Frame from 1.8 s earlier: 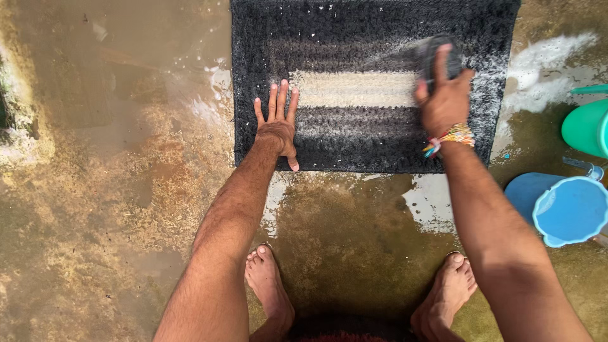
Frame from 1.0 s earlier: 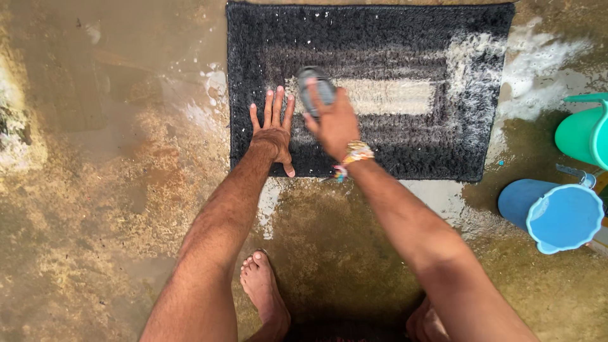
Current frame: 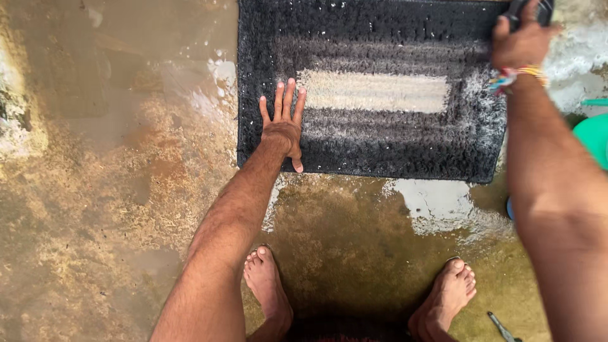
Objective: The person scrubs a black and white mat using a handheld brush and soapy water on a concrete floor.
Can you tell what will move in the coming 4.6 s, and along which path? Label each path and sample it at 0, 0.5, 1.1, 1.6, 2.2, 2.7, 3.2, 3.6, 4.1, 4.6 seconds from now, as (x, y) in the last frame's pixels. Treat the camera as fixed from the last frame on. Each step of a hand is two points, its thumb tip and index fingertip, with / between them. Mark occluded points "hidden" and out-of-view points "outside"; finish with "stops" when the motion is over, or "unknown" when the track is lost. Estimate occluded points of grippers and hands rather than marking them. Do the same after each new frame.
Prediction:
dark oval scrub brush: (530, 13) (488, 18) (488, 55) (431, 94) (412, 141) (332, 165) (385, 142) (455, 111) (319, 141) (274, 142)
left hand: (298, 171)/(298, 90) (300, 170)/(298, 88) (300, 169)/(301, 85) (300, 167)/(298, 84) (296, 167)/(294, 83) (298, 167)/(295, 81) (297, 166)/(299, 81) (262, 118)/(304, 84) (260, 118)/(303, 86) (267, 105)/(293, 64)
right hand: (502, 24)/outside (470, 39)/outside (463, 79)/(501, 38) (417, 122)/(436, 85) (399, 166)/(413, 129) (331, 186)/(341, 152) (365, 162)/(396, 131) (417, 130)/(451, 111) (331, 164)/(327, 143) (285, 158)/(294, 132)

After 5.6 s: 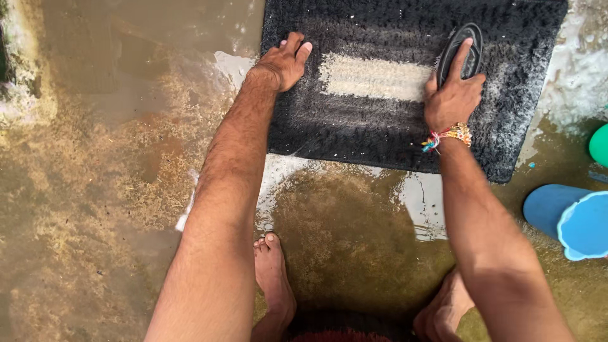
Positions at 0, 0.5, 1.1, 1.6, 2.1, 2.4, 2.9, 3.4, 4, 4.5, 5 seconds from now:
dark oval scrub brush: (460, 56) (346, 94) (344, 99) (291, 144) (334, 139) (485, 113) (328, 141) (306, 148) (292, 146) (346, 104) (382, 78)
left hand: (303, 45)/(297, 37) (301, 43)/(292, 29) (295, 48)/(291, 28) (297, 66)/(304, 39) (300, 61)/(307, 35) (299, 60)/(309, 33) (300, 60)/(310, 35) (298, 59)/(308, 34) (302, 57)/(308, 35) (316, 53)/(315, 38) (331, 72)/(326, 46)
right hand: (435, 70)/(473, 40) (345, 129)/(348, 98) (343, 136)/(362, 123) (289, 170)/(278, 133) (327, 172)/(337, 132) (457, 132)/(494, 113) (329, 173)/(336, 166) (305, 178)/(317, 141) (285, 169)/(281, 141) (323, 138)/(348, 113) (356, 105)/(396, 71)

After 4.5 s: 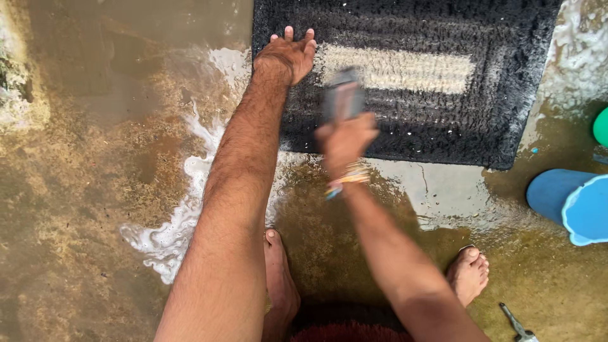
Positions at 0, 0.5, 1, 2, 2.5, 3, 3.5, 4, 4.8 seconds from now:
dark oval scrub brush: (343, 96) (379, 68) (375, 44) (454, 8) outside outside (258, 2) (266, 31) outside
left hand: (311, 45)/(309, 29) (326, 64)/(320, 37) (395, 68)/(366, 28) (448, 28)/outside outside outside (282, 14)/outside (283, 44)/(275, 10) outside
right hand: (320, 132)/(345, 105) (353, 97)/(393, 60) (408, 95)/(448, 38) (397, 96)/(447, 22) (391, 99)/(450, 34) stops

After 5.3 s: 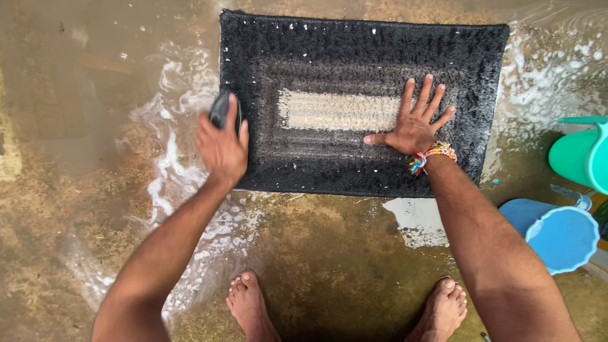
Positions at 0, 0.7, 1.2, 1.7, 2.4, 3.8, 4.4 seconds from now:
dark oval scrub brush: (225, 115) (281, 56) (407, 24) (445, 34) (372, 93) (361, 140) (488, 115)
left hand: (247, 127)/(233, 100) (298, 72)/(296, 39) (413, 52)/(425, 13) (454, 61)/(461, 22) (380, 111)/(389, 78) (350, 142)/(342, 116) (319, 156)/(284, 105)
right hand: (365, 142)/(416, 81) (367, 143)/(418, 82) (365, 143)/(412, 82) (366, 136)/(404, 80) (364, 150)/(410, 90) (343, 178)/(386, 114) (464, 127)/(498, 91)

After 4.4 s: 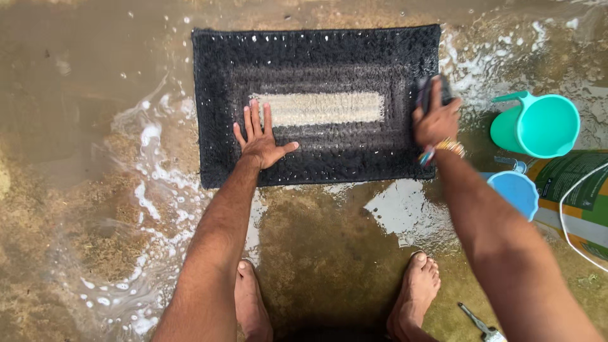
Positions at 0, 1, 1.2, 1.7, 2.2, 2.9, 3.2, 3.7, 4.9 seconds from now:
dark oval scrub brush: (434, 97) (335, 112) (358, 80) (315, 62) (297, 76) (320, 101) (449, 49) (437, 77) (408, 135)
left hand: (298, 148)/(263, 107) (303, 160)/(265, 109) (301, 161)/(264, 109) (302, 157)/(266, 107) (301, 156)/(265, 106) (301, 156)/(264, 105) (301, 157)/(265, 106) (301, 157)/(265, 105) (300, 144)/(278, 106)
right hand: (417, 109)/(438, 76) (326, 135)/(324, 110) (369, 105)/(349, 81) (315, 93)/(309, 57) (293, 104)/(290, 69) (319, 127)/(315, 100) (423, 63)/(453, 40) (422, 93)/(445, 67) (386, 153)/(402, 137)

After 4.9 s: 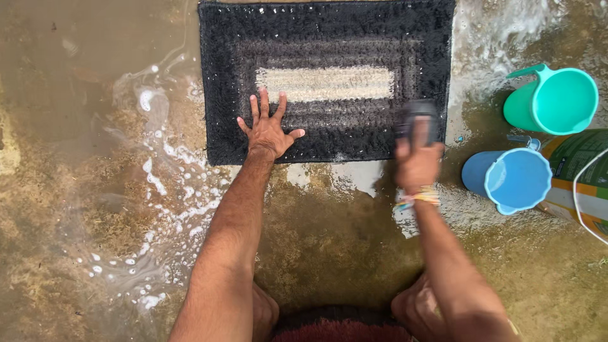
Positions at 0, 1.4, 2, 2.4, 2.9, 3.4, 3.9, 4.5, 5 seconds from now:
dark oval scrub brush: (419, 123) (427, 89) (417, 50) (276, 55) (312, 12) (447, 23) (307, 114) (386, 94) (435, 70)
black and white mat: (326, 83) (326, 83) (326, 83) (326, 83) (326, 83) (326, 83) (326, 83) (326, 97) (338, 119)
left hand: (306, 133)/(284, 93) (263, 80)/(261, 82) (267, 121)/(252, 76) (264, 139)/(247, 81) (262, 140)/(248, 84) (264, 138)/(251, 79) (233, 114)/(217, 86) (232, 108)/(212, 95) (207, 82)/(189, 34)
right hand: (395, 143)/(413, 126) (396, 102)/(412, 88) (401, 70)/(422, 71) (296, 84)/(293, 49) (305, 58)/(312, 39) (414, 48)/(440, 23) (329, 147)/(317, 138) (386, 114)/(419, 83) (432, 87)/(434, 79)

